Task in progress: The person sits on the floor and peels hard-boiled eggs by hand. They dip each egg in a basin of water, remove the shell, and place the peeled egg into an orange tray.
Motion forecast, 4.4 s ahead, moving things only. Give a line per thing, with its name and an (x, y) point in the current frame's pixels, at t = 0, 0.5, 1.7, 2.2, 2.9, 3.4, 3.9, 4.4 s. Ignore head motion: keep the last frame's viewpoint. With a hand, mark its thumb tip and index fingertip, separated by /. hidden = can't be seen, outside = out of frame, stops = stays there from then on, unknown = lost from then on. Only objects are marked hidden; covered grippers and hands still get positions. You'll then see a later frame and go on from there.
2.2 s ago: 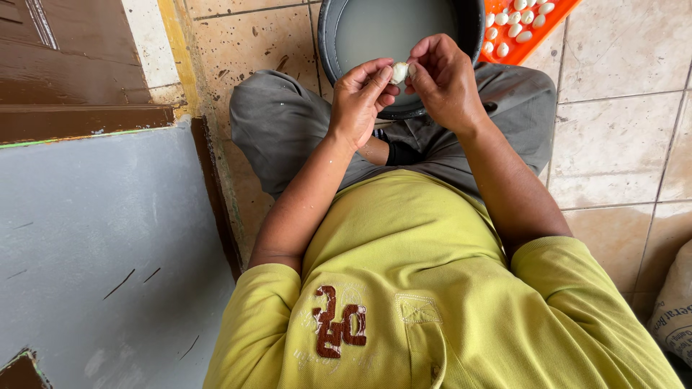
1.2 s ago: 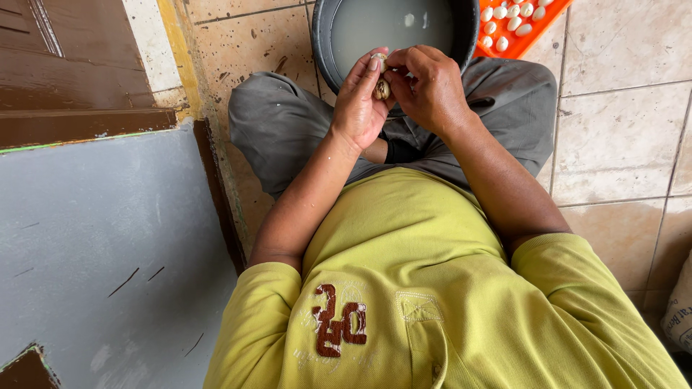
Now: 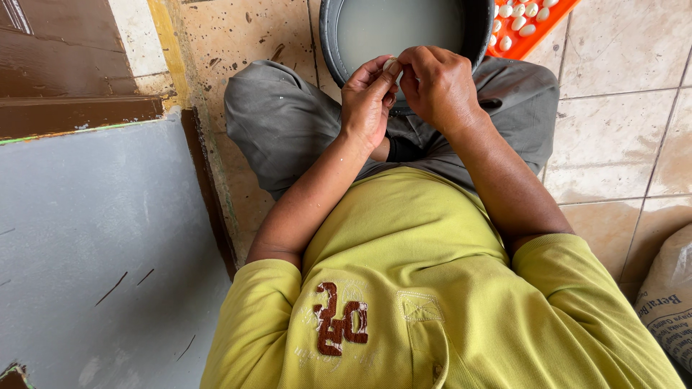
small white quail egg: (390, 67) (450, 46) outside outside hidden hidden hidden hidden
lightly speckled quail egg: hidden (433, 71) hidden outside hidden hidden outside outside
left hand: (392, 67)/(393, 59) (442, 46)/(458, 40) outside outside outside outside outside outside
right hand: (405, 68)/(405, 62) (466, 47)/(467, 43) outside outside outside outside outside outside

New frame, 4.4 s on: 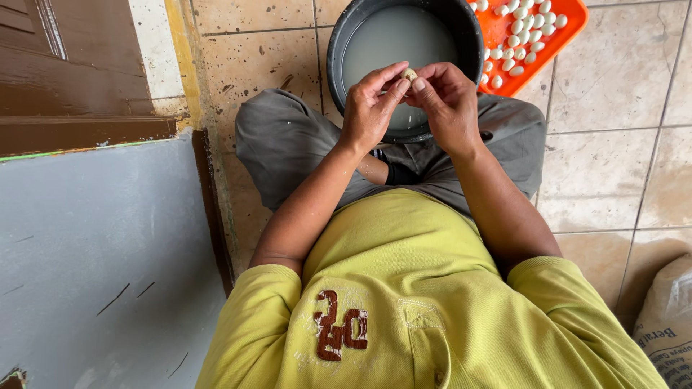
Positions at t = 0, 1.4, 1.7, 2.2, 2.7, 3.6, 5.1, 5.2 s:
lightly speckled quail egg: (409, 76) (421, 111) (408, 102) (413, 104) stops
left hand: (406, 85)/(407, 65) (418, 117)/(426, 95) (400, 107)/(409, 84) (412, 115)/(416, 102) (407, 113)/(409, 91) (417, 116)/(415, 98) (401, 107)/(406, 93) (402, 108)/(407, 96)
right hand: (417, 81)/(415, 77) (433, 114)/(442, 105) (456, 80)/(454, 79) (422, 104)/(427, 101) (428, 109)/(431, 106) (434, 107)/(441, 97) (426, 107)/(427, 104) (429, 104)/(430, 103)

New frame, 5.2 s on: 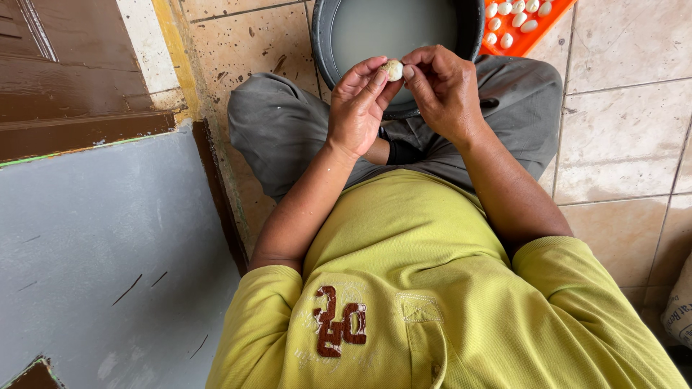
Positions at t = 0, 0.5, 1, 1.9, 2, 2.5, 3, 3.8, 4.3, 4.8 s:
lightly speckled quail egg: (393, 70) (397, 76) (389, 72) (392, 74) (391, 72) (409, 81) (400, 77) stops
left hand: (378, 75)/(383, 61) (379, 80)/(390, 65) (377, 74)/(389, 57) (389, 78)/(392, 56) (386, 78)/(389, 57) (405, 95)/(412, 68) (401, 88)/(404, 64) (403, 94)/(404, 65) (401, 91)/(402, 67) (402, 84)/(398, 59)
right hand: (405, 68)/(406, 67) (412, 69)/(413, 61) (428, 57)/(419, 48) (403, 74)/(407, 69) (404, 77)/(407, 71) (419, 59)/(419, 56) (415, 69)/(412, 64) (420, 68)/(420, 62) (408, 72)/(410, 68) (416, 67)/(424, 64)

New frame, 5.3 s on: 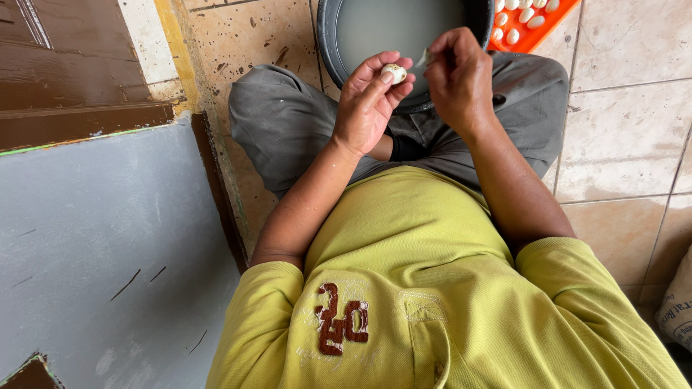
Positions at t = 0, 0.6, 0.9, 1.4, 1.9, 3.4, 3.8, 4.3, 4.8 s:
left hand: (388, 74)/(397, 57) (400, 88)/(395, 50) (402, 90)/(398, 54) (395, 79)/(402, 62) (376, 65)/(383, 48) (395, 5)/outside (386, 19)/(381, 15) (375, 43)/(380, 43) (377, 66)/(389, 36)
right hand: (439, 54)/(438, 48) (397, 85)/(397, 70) (401, 75)/(401, 70) (407, 71)/(409, 64) (405, 66)/(410, 61) outside outside (398, 41)/(400, 43) (392, 71)/(393, 56)

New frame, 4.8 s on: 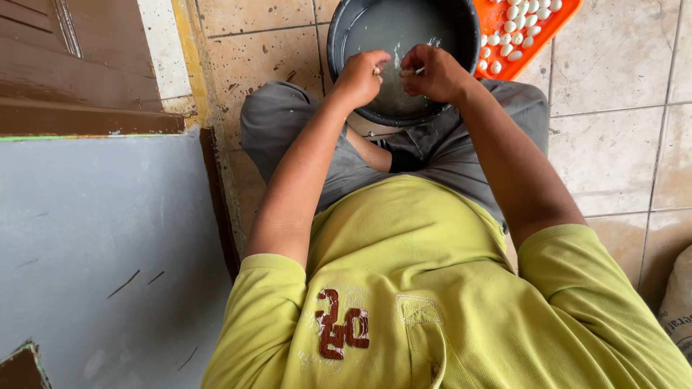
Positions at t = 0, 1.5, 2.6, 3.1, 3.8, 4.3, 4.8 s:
dark speckled quail egg: (408, 73) hidden hidden hidden hidden (407, 4) (403, 6)
left hand: (384, 76)/(395, 52) outside (394, 5)/outside (394, 1)/outside outside (403, 9)/outside (401, 15)/outside
right hand: (398, 79)/(399, 67) (365, 84)/(364, 77) (365, 91)/(370, 86) (369, 83)/(371, 80) (367, 83)/(364, 76) (410, 8)/(414, 1) (412, 6)/outside

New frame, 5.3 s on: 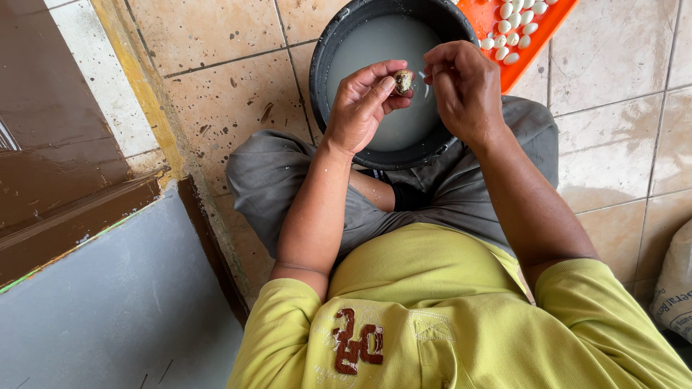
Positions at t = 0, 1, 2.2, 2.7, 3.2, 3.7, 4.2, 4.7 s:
left hand: (390, 80)/(404, 66) (388, 81)/(395, 62) (400, 84)/(406, 62) (410, 93)/(407, 74) (396, 83)/(405, 57) (409, 93)/(410, 72) (402, 85)/(408, 60) (406, 90)/(410, 65)
right hand: (439, 66)/(432, 61) (434, 69)/(432, 63) (424, 81)/(426, 76) (420, 81)/(426, 72) (438, 58)/(439, 55) (422, 80)/(426, 76) (425, 81)/(428, 70) (425, 72)/(429, 64)

